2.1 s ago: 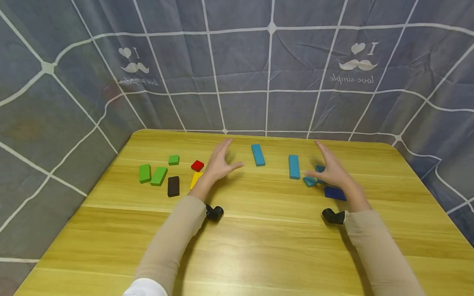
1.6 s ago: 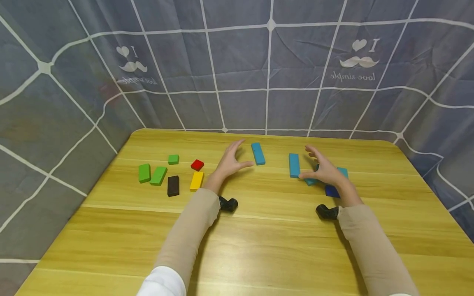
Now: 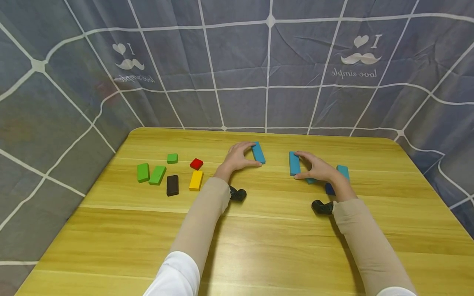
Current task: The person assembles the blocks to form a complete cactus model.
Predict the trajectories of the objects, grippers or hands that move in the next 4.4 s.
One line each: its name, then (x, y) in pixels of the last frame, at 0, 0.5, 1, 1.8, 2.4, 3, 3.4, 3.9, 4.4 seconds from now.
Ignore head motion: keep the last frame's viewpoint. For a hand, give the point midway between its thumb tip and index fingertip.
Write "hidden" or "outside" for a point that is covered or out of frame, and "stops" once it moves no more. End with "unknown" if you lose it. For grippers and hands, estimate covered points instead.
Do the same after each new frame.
long light blue block: (258, 152) (262, 154) (272, 183) (268, 229) (266, 236) stops
long light blue block: (294, 163) (294, 163) (294, 163) (294, 163) (294, 163) (295, 163) (287, 167) (272, 186) (268, 196)
left hand: (256, 153) (260, 155) (269, 186) (266, 233) (265, 241) (264, 244) stops

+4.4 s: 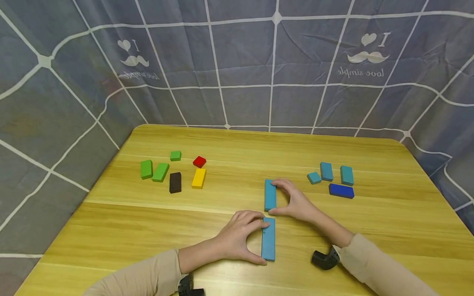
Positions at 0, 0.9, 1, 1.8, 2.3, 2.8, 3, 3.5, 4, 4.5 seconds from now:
left hand: (266, 245) (267, 242) (268, 236) (266, 222) stops

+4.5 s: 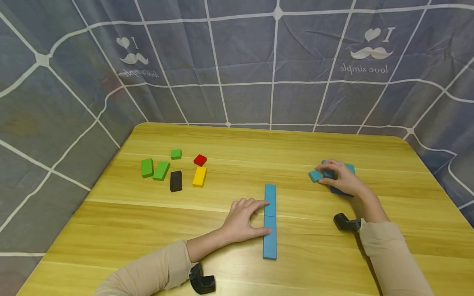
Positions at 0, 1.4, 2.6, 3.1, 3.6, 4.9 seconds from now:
small light blue square block: (315, 175) (271, 178) stops
right hand: (316, 176) (271, 179) (271, 178) (272, 178) (299, 170) (351, 191)

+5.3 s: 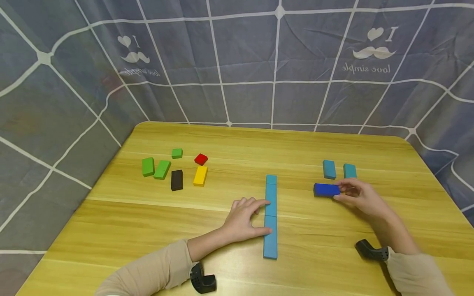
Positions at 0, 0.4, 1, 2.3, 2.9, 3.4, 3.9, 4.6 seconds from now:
dark blue block: (327, 190) (299, 195) (290, 197) stops
medium light blue block: (350, 171) (350, 171) (350, 171) (350, 171) (350, 171) (350, 173) (346, 170) (303, 176)
right hand: (332, 192) (305, 196) (294, 200) (316, 176) (351, 171) (353, 173) (348, 171) (304, 176)

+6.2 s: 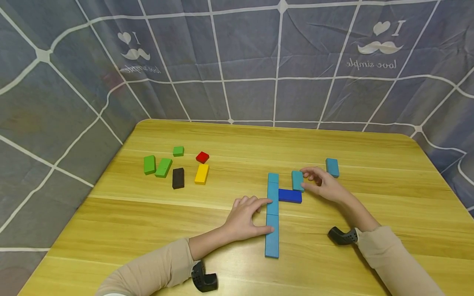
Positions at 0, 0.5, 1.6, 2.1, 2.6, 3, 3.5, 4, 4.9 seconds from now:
medium light blue block: (333, 168) (333, 168) (333, 168) (332, 168) (314, 161) (301, 162) (297, 162) stops
right hand: (300, 178) (299, 179) (334, 165) (333, 166) (315, 160) (301, 160) (297, 160) stops

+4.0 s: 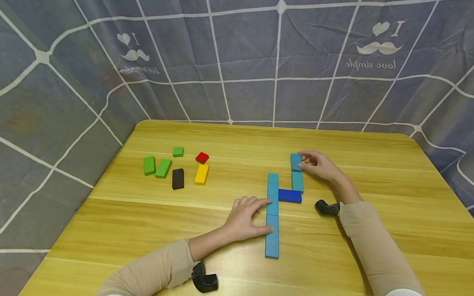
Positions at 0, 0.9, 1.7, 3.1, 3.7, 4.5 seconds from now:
left hand: (271, 216) (271, 216) (272, 216) (218, 172) (198, 173) (199, 174)
right hand: (297, 160) (296, 162) (295, 170) stops

